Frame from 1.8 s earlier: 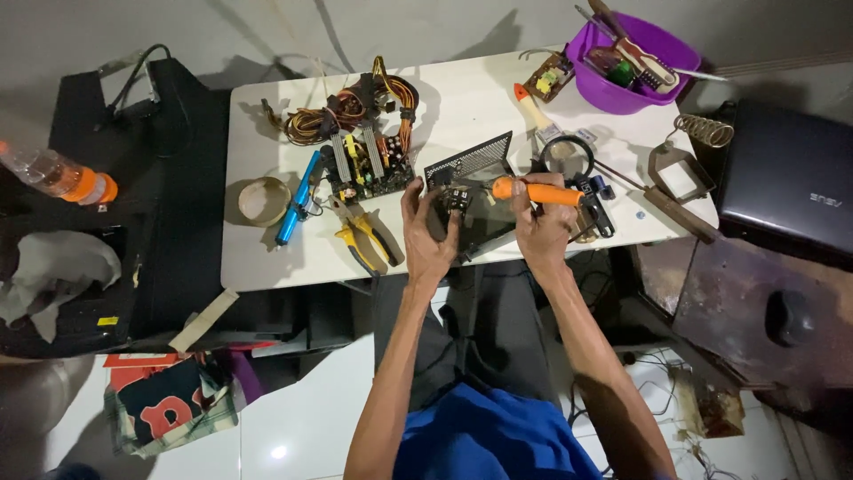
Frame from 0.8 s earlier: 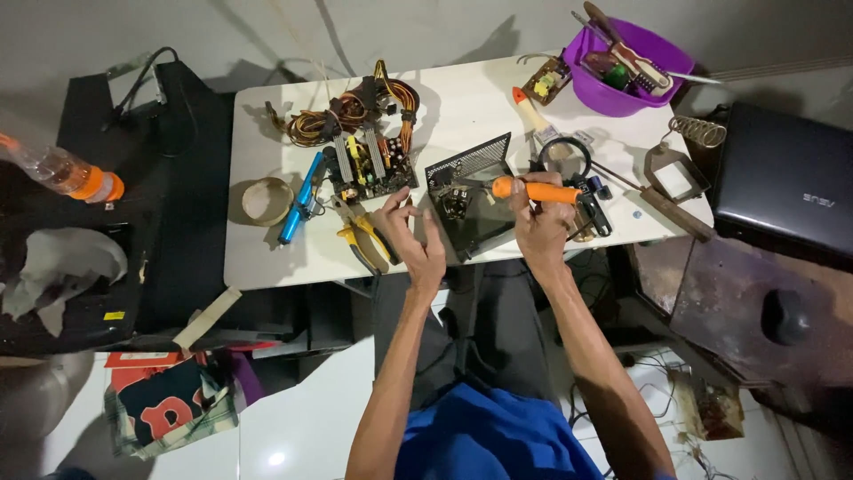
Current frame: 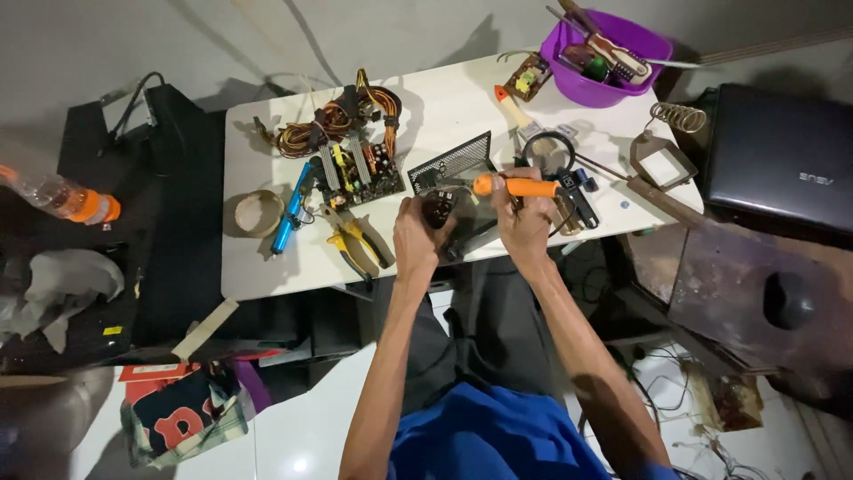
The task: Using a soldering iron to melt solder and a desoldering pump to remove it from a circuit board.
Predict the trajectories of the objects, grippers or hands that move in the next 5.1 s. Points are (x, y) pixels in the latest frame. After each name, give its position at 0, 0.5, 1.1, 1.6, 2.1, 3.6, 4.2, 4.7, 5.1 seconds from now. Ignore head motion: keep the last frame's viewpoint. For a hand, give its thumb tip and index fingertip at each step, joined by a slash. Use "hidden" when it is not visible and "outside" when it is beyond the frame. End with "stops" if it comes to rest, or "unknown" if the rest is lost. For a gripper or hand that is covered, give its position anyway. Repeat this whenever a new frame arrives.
orange soldering iron: (507, 185) (517, 181) (518, 179) (516, 178) (514, 178) (522, 160) stops
blue desoldering pump: (292, 207) (292, 207) (292, 207) (292, 207) (292, 207) (292, 207) (253, 205) (278, 235) (331, 228)
small circuit board with power socket: (439, 205) (435, 209) (421, 213) (423, 214) (437, 212) (443, 206) stops
left hand: (454, 217)/(431, 207) (444, 218)/(431, 209) (418, 213)/(416, 207) (427, 217)/(421, 212) (447, 221)/(428, 210) (299, 240)/(274, 225) (256, 238)/(247, 221) (311, 256)/(297, 268) (350, 263)/(339, 269)
right hand: (497, 175)/(502, 178) (513, 171)/(509, 174) (515, 171)/(510, 173) (515, 169)/(509, 173) (511, 169)/(506, 175) (521, 151)/(511, 162) (519, 152)/(507, 173) (522, 151)/(509, 165) (522, 150)/(511, 159)

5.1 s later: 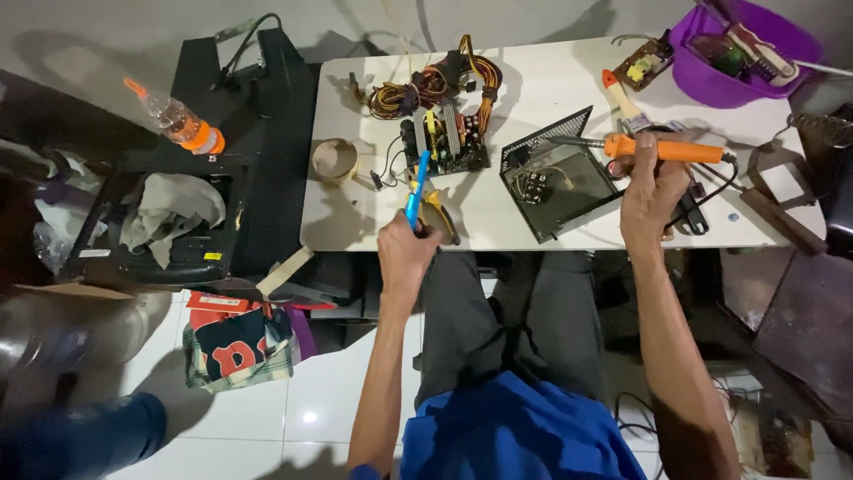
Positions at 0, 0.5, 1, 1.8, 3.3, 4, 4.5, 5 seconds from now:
orange soldering iron: (644, 148) (645, 146) (648, 149) (648, 143) (653, 151) (639, 143) (621, 128) (618, 122)
blue desoldering pump: (417, 193) (357, 185) (361, 203) (380, 247) (325, 314) (410, 182) (441, 152) (456, 153)
yellow-handled pliers: (433, 209) (392, 204) stops
left hand: (429, 231)/(418, 235) (377, 224)/(363, 225) (356, 216)/(355, 214) (358, 234)/(391, 249) (259, 303)/(320, 331) (378, 164)/(400, 167) (417, 143)/(430, 134) (448, 143)/(448, 133)
right hand: (646, 137)/(629, 145) (648, 136)/(627, 151) (653, 139)/(636, 150) (653, 133)/(638, 143) (654, 138)/(644, 152) (641, 132)/(626, 143) (616, 118)/(606, 132) (611, 111)/(601, 129)

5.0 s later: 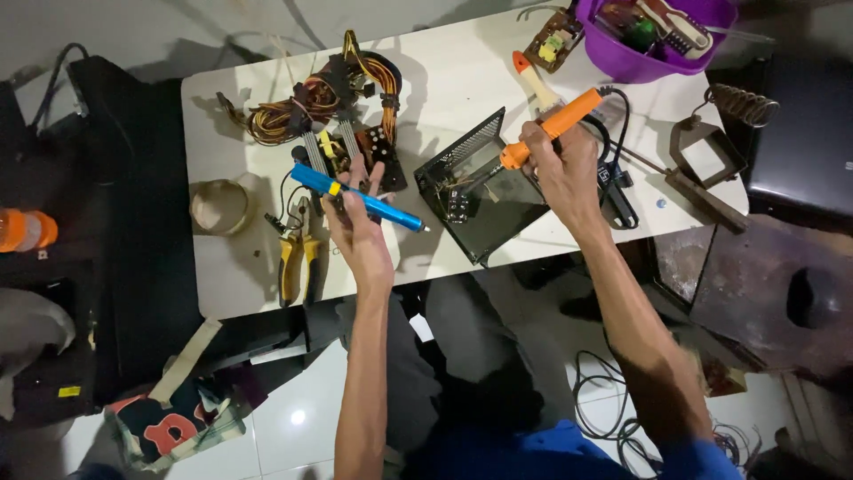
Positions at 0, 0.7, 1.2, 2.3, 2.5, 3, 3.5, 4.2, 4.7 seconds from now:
orange soldering iron: (537, 136) (540, 137) (548, 135) (519, 125) (518, 127) stops
blue desoldering pump: (359, 199) (363, 213) (373, 189) (353, 223) (359, 229) (371, 246) (368, 243) (376, 241) (378, 240)
left hand: (347, 189)/(346, 172) (341, 190)/(367, 191) (420, 183)/(394, 188) (347, 225)/(344, 188) (349, 229)/(352, 202) (364, 257)/(353, 234) (362, 254)/(346, 232) (372, 251)/(356, 229) (374, 248)/(362, 229)
right hand: (528, 124)/(520, 145) (532, 124)/(525, 138) (544, 116)/(535, 132) (507, 119)/(510, 142) (506, 119)/(505, 139) (510, 127)/(507, 145) (506, 128)/(508, 146) (500, 131)/(506, 151) (498, 129)/(504, 148)

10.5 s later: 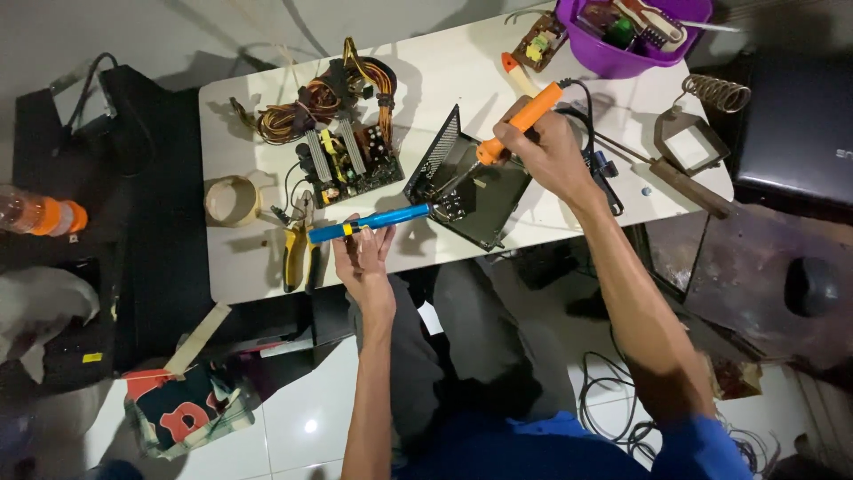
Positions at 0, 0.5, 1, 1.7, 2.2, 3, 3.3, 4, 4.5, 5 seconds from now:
blue desoldering pump: (371, 223) (371, 223) (373, 223) (374, 223) (373, 221) (374, 222) (376, 222) (375, 224) (351, 249) (344, 280)
left hand: (364, 231)/(353, 214) (366, 231)/(354, 213) (369, 232)/(355, 211) (370, 233)/(348, 212) (370, 232)/(356, 212) (369, 233)/(358, 215) (371, 232)/(361, 215) (373, 235)/(363, 220) (335, 258)/(332, 235) (266, 284)/(338, 301)

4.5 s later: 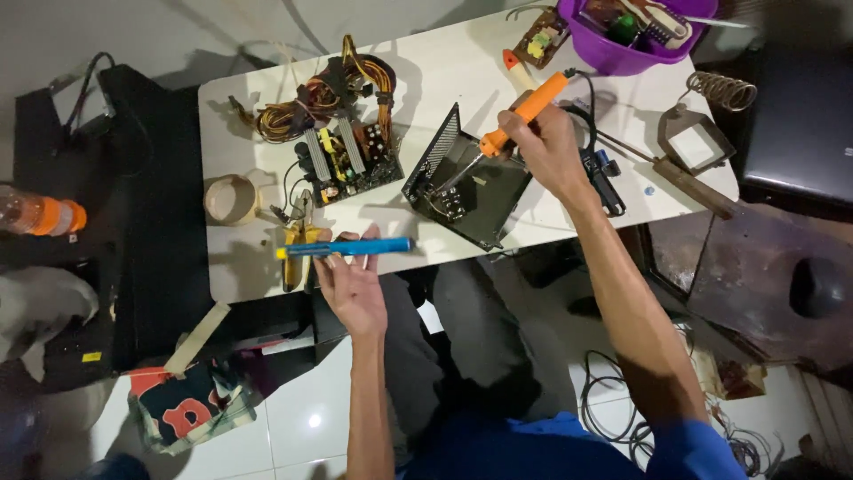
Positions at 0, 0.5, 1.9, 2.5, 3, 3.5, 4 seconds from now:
orange soldering iron: (516, 123) (513, 123) (506, 124) (528, 123) (471, 259) (482, 259) (497, 249)
blue desoldering pump: (346, 248) (339, 280) (360, 219) (356, 231) (359, 248) (352, 250) (346, 241)
left hand: (330, 257)/(327, 234) (260, 284)/(332, 301) (347, 213)/(349, 198) (328, 230)/(337, 213) (326, 245)/(342, 227) (316, 249)/(332, 229) (314, 242)/(330, 223)
right hand: (510, 113)/(507, 134) (506, 116)/(505, 131) (494, 119)/(495, 134) (531, 109)/(513, 121) (435, 271)/(444, 261) (438, 286)/(452, 269) (476, 267)/(482, 237)

